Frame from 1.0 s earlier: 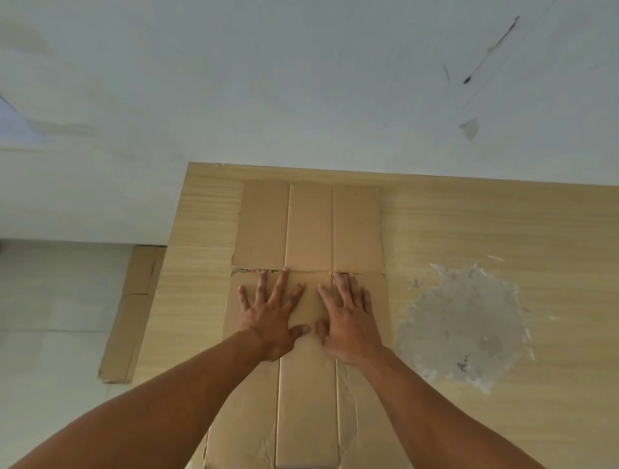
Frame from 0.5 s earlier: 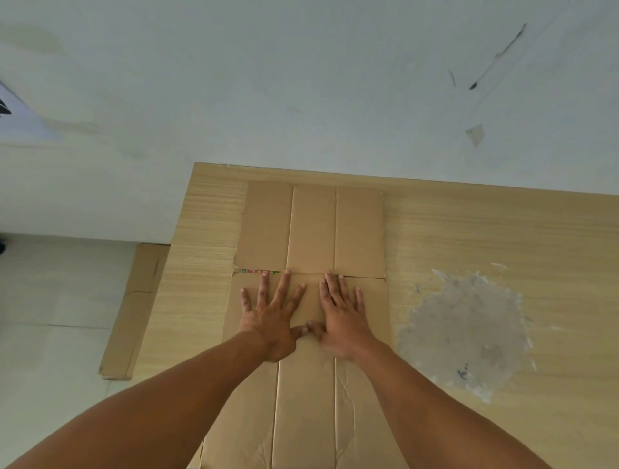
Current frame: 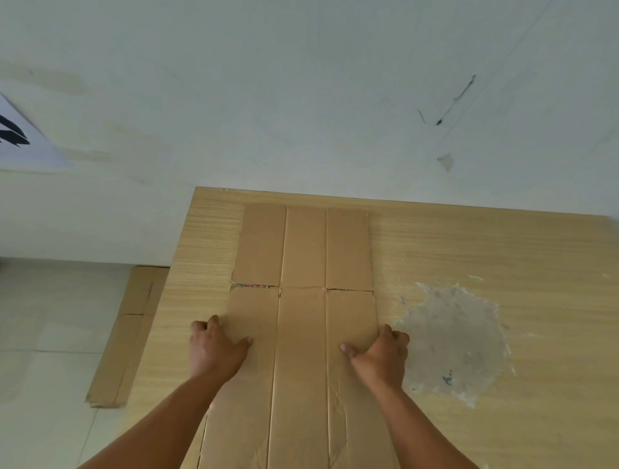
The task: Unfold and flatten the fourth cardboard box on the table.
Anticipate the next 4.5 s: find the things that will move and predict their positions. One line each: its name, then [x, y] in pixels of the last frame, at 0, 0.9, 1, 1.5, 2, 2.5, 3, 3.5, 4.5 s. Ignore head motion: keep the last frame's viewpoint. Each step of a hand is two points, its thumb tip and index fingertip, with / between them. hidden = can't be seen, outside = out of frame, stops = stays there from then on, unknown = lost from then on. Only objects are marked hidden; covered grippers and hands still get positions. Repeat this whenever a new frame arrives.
flattened brown cardboard box: [302, 338] [276, 368] [265, 373] [93, 415] outside [70, 357] [141, 333] [142, 330] [146, 333]
left hand: [251, 337]/[217, 318] [208, 357]/[200, 336] [193, 368]/[191, 333] outside/[12, 397] outside [18, 358]/[22, 351] [106, 335]/[105, 333] [121, 316]/[117, 306] [145, 342]/[151, 311]
right hand: [341, 341]/[382, 327] [350, 359]/[359, 351] [340, 367]/[348, 358] [192, 394]/[202, 366] [52, 388]/[64, 360] [125, 357]/[130, 343] [177, 339]/[177, 331] [165, 317]/[181, 298] [145, 339]/[161, 315]

